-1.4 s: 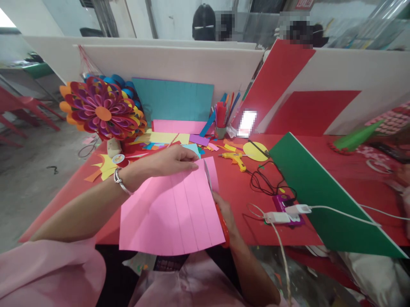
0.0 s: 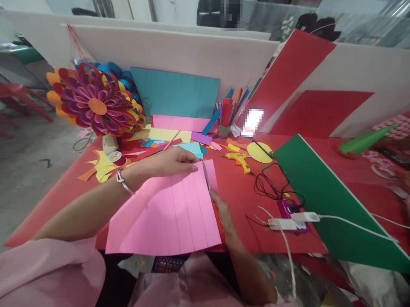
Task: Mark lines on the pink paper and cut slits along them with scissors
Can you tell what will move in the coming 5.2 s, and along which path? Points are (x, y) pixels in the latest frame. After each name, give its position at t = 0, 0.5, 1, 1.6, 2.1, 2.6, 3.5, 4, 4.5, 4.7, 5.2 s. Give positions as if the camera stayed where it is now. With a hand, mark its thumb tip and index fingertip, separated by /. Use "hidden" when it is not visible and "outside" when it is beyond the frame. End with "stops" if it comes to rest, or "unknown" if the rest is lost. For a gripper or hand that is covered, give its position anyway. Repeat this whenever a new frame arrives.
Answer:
large pink lined paper sheet: (164, 210) (164, 203) (163, 200) (162, 199) (159, 192) (170, 175) (186, 149) (167, 140) (174, 119) (178, 126) (192, 127)
orange-handled scissors: (213, 201) (211, 197) (209, 194) (209, 195) (218, 187) (220, 181) (223, 170) (216, 170) (213, 174) (211, 176) (215, 175)
narrow pink paper strip: (212, 175) (210, 173) (208, 172) (207, 173) (206, 181) (204, 189) stops
left hand: (198, 170)/(189, 173) (196, 166)/(188, 169) (195, 165)/(189, 169) (193, 165)/(189, 168) (193, 162)/(186, 165) (193, 174)/(194, 172) (193, 171)/(193, 178) (183, 157)/(178, 154) (193, 136)/(187, 149) (197, 138)/(194, 142) (203, 143)/(199, 142)
right hand: (200, 204)/(197, 199) (201, 195)/(198, 197) (199, 196)/(195, 192) (200, 193)/(194, 192) (206, 185)/(207, 181) unknown

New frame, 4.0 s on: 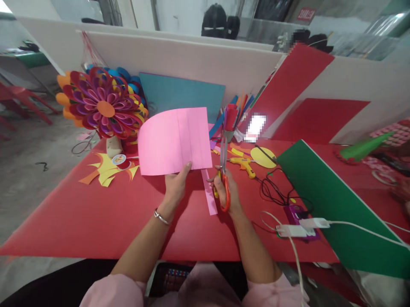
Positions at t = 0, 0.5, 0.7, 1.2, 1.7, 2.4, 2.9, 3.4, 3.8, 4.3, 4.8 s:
large pink lined paper sheet: (175, 142) (184, 122) (187, 129) (201, 130) (200, 130) (203, 130) stops
left hand: (191, 160)/(185, 157) (202, 138)/(196, 152) (206, 140)/(202, 145) (212, 146)/(207, 145) (213, 147)/(208, 152) (214, 147)/(209, 148) stops

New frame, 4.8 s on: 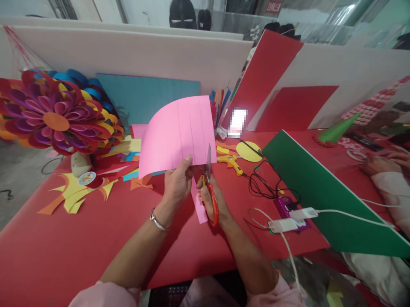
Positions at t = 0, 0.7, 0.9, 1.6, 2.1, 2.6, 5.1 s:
large pink lined paper sheet: (177, 135) (177, 135) (177, 135) (177, 135) (177, 134) (177, 135) (139, 128)
left hand: (193, 154)/(188, 155) (192, 154)/(188, 154) (192, 154)/(189, 155) (192, 153)/(189, 155) (192, 154)/(187, 163) (192, 154)/(184, 170) (190, 153)/(185, 157)

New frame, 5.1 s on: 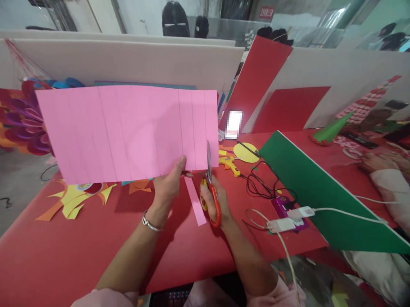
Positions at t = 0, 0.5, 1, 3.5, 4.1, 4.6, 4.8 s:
large pink lined paper sheet: (136, 133) (141, 133) (142, 134) (146, 136) (154, 140) (153, 139) (130, 135)
left hand: (186, 155)/(181, 160) (189, 158)/(185, 163) (190, 159)/(186, 164) (191, 160)/(188, 165) (185, 158)/(182, 160) (180, 159)/(183, 166) (181, 158)/(179, 162)

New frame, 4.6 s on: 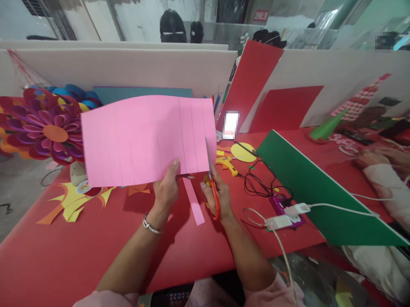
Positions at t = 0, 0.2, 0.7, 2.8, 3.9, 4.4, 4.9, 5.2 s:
large pink lined paper sheet: (150, 141) (127, 137) (76, 184) (128, 181) (118, 183) (104, 190) (122, 183) (115, 186)
orange-handled scissors: (211, 180) (211, 179) (191, 192) (195, 192) hidden (195, 192) stops
left hand: (177, 159)/(180, 167) (177, 159)/(176, 162) (156, 179)/(155, 179) (162, 191)/(164, 193) (168, 192)/(172, 206) stops
right hand: (202, 183)/(204, 164) (201, 183)/(205, 164) (184, 200)/(181, 179) (186, 204)/(182, 194) unknown

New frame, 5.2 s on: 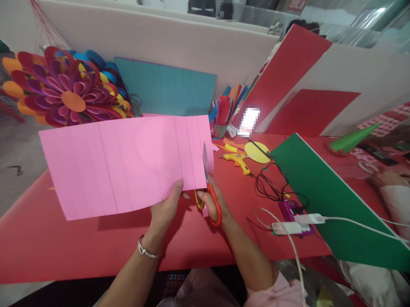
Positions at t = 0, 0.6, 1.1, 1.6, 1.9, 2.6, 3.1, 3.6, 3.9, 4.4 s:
large pink lined paper sheet: (131, 165) (158, 161) (152, 163) (131, 167) (141, 165) (135, 165) (137, 165) (136, 165) (141, 164) (132, 167)
left hand: (183, 180)/(184, 191) (183, 178)/(176, 177) (183, 180)/(182, 185) (183, 181)/(185, 187) stops

